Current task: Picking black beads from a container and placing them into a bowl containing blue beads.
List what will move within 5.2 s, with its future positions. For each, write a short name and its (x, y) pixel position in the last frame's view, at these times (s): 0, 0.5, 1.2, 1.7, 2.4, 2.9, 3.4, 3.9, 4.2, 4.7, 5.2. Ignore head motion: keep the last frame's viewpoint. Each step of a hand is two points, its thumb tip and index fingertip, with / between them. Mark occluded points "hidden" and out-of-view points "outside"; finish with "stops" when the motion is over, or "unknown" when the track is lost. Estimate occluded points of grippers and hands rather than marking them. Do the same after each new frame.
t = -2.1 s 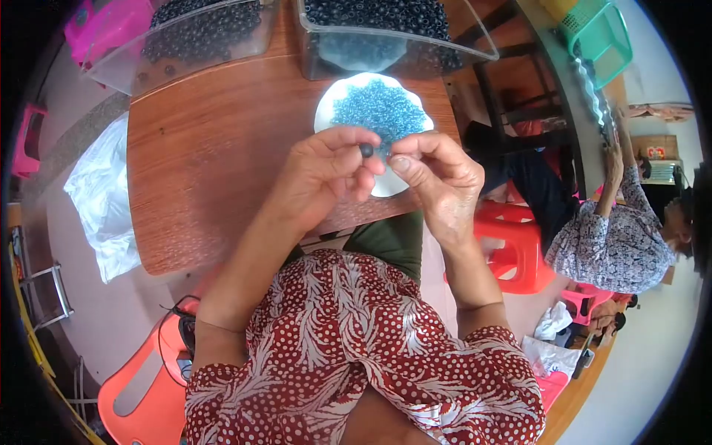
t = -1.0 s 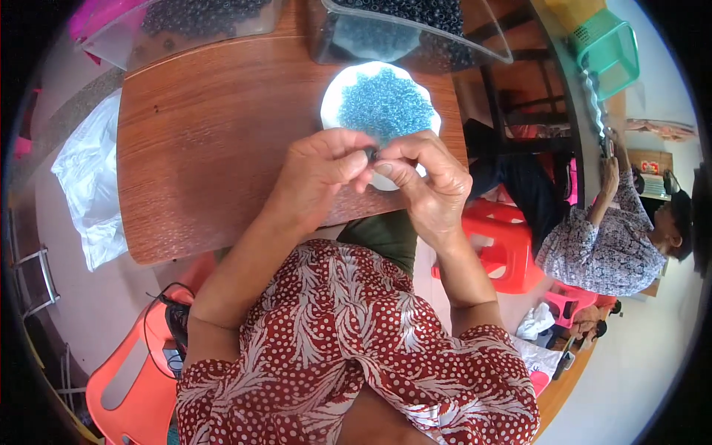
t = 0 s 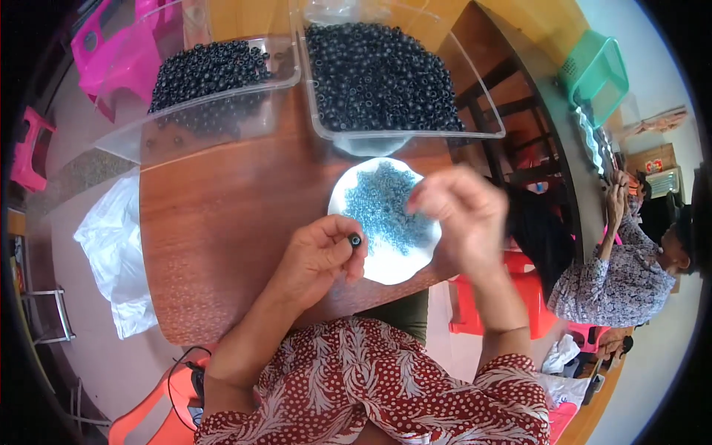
black bead: (355, 240) (346, 238) (345, 237) (350, 236) (383, 273) (386, 277) (390, 282) (392, 288) (388, 293) (386, 311) (264, 170)
small black bead piece: hidden hidden hidden hidden (396, 278) (393, 280) (397, 285) (398, 290) (394, 293) hidden hidden
left hand: (350, 242)/(358, 236) (341, 238)/(348, 233) (340, 237)/(346, 232) (343, 239)/(353, 227) (375, 277)/(384, 264) (380, 279)/(387, 266) (385, 283)/(391, 275) (387, 291)/(393, 287) (384, 294)/(388, 290) (383, 310)/(384, 308) (256, 180)/(255, 157)
right hand: (422, 192)/(423, 192) (382, 99)/(372, 98) (363, 100)/(355, 102) (416, 177)/(413, 157) (401, 288)/(405, 273) (398, 286)/(402, 272) (403, 289)/(404, 274) (402, 295)/(388, 277) (397, 300)/(383, 286) (387, 316)/(381, 306) (393, 254)/(393, 248)

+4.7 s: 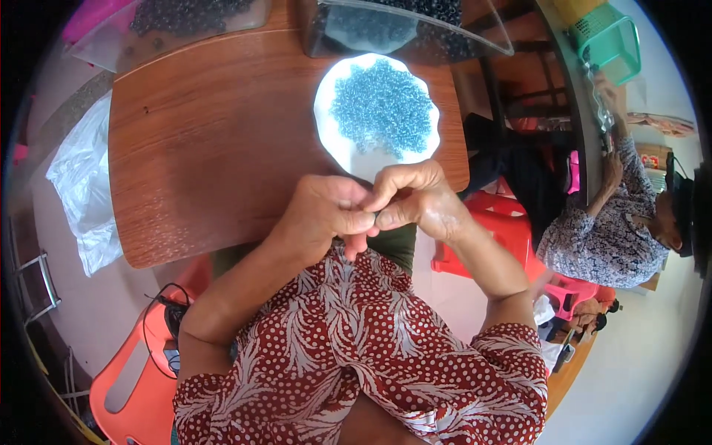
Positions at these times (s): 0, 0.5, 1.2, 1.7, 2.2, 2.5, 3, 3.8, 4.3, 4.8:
black bead: (376, 216) (250, 30) hidden hidden hidden hidden hidden hidden hidden hidden
black bead: hidden hidden hidden hidden hidden (416, 33) (371, 113) (363, 132) (363, 137) (361, 147)
tiny blue bead: hidden hidden hidden hidden hidden hidden (396, 113) (371, 133) (367, 140) (370, 147)
left hand: (373, 213)/(373, 213) (239, 36)/(243, 19) outside (329, 18)/(334, 3) outside (415, 35)/(416, 25) (368, 116)/(376, 106) (357, 140)/(367, 125) (359, 141)/(370, 130) (352, 149)/(364, 140)
right hand: (377, 222)/(370, 208) (386, 155)/(386, 148) (382, 155)/(375, 143) (399, 142)/(400, 130) (401, 125)/(408, 110) (429, 112)/(433, 96) (400, 122)/(408, 101) (377, 138)/(382, 124) (370, 149)/(377, 130) (369, 153)/(374, 129)

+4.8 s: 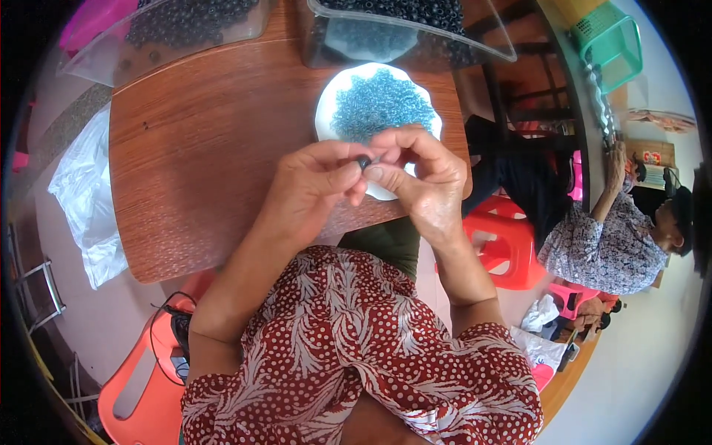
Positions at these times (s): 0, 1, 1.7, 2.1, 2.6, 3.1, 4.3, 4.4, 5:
black bead: (364, 162) (310, 135) (317, 150) (312, 153) (313, 154) (314, 150) (382, 189) stops
left hand: (355, 165)/(366, 155) (301, 138)/(314, 129) (308, 150)/(319, 146) (304, 151)/(316, 150) (303, 153)/(316, 149) (306, 150)/(319, 147) (379, 197)/(386, 177) (379, 197)/(386, 178) (373, 190)/(382, 180)
right hand: (372, 169)/(377, 144) (406, 154)/(402, 145) outside (390, 19)/(377, 17) (362, 26)/(353, 19) (375, 8)/(365, 7) (394, 207)/(403, 185) (394, 207)/(403, 185) (398, 193)/(398, 178)

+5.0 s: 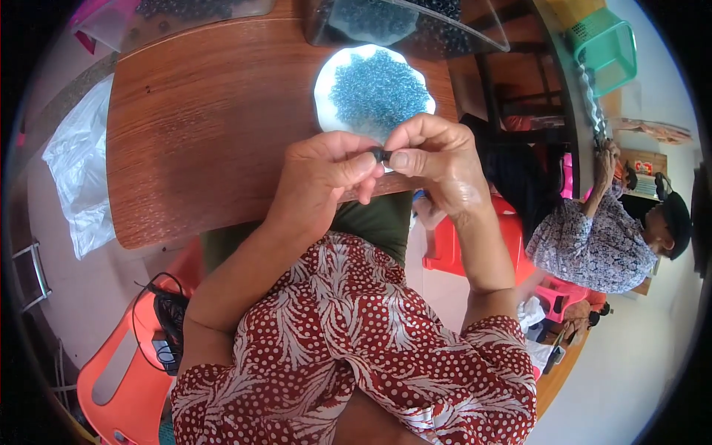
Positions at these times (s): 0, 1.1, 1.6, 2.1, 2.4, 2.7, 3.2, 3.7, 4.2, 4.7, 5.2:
black bead: (376, 155) (371, 184) hidden hidden hidden hidden hidden hidden hidden hidden hidden
left hand: (367, 156)/(376, 149) (368, 183)/(373, 185) unknown
right hand: (392, 159)/(392, 144) (370, 181)/(365, 176) (404, 126)/(396, 116) (373, 134)/(367, 128) (378, 134)/(374, 126) (392, 131)/(390, 119) (396, 132)/(398, 125) (392, 141)/(391, 134) (393, 142)/(394, 135) (392, 143)/(394, 136) (390, 150)/(393, 143)

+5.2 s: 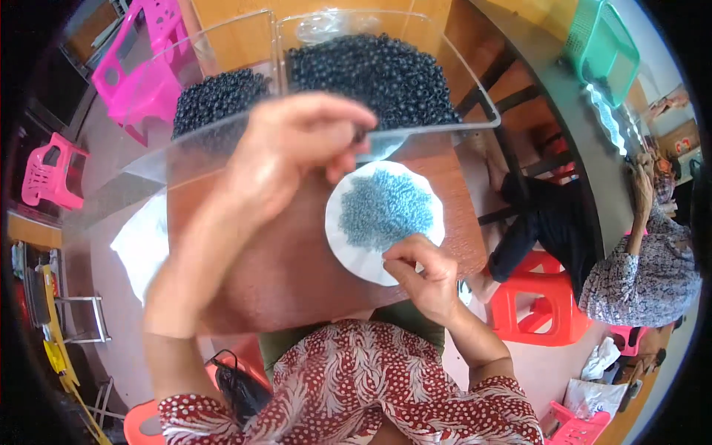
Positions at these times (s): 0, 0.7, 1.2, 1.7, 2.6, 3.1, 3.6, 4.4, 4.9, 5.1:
black bead: (359, 133) (353, 253) (367, 266) (366, 268) (328, 253) (329, 250) (325, 230) (324, 230) (329, 225) (339, 237)
small black bead piece: hidden hidden hidden hidden hidden hidden hidden hidden (354, 192) (365, 233)
left hand: (355, 128)/(363, 118) (340, 252)/(355, 239) (357, 270)/(367, 255) (358, 272)/(368, 258) (318, 252)/(333, 251) (320, 247)/(333, 243) (316, 227)/(331, 225) (315, 228)/(329, 224) (316, 223)/(330, 218) (327, 235)/(342, 230)
right hand: (391, 264)/(391, 259) (378, 273)/(382, 261) (377, 272)/(380, 263) (379, 272)/(381, 267) (404, 236)/(399, 228) (385, 229)/(385, 223) (370, 89)/(364, 85) (333, 107)/(327, 100) (362, 196)/(349, 184) (367, 245)/(357, 229)

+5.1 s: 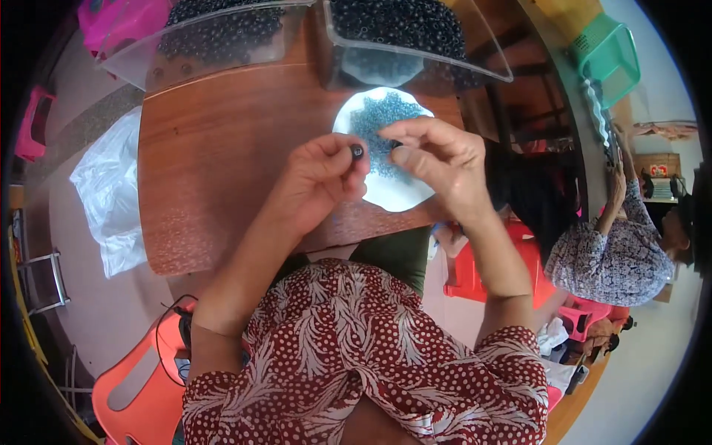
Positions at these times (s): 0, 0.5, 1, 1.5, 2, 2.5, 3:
black bead: (357, 151) (376, 174) (382, 183) (388, 191) (393, 204) (394, 209) (396, 213)
small black bead piece: (396, 145) (390, 177) (391, 187) (395, 195) (399, 205) hidden hidden
left hand: (346, 147)/(360, 145) (364, 172)/(379, 168) (373, 182)/(385, 175) (380, 191)/(388, 183) (386, 202)/(392, 198) (382, 216)/(386, 215) (385, 205)/(392, 205)
right hand: (396, 159)/(388, 139) (395, 181)/(396, 168) (391, 193)/(398, 182) (398, 198)/(403, 188) (399, 213)/(391, 191) (386, 227)/(384, 211) (400, 218)/(397, 199)

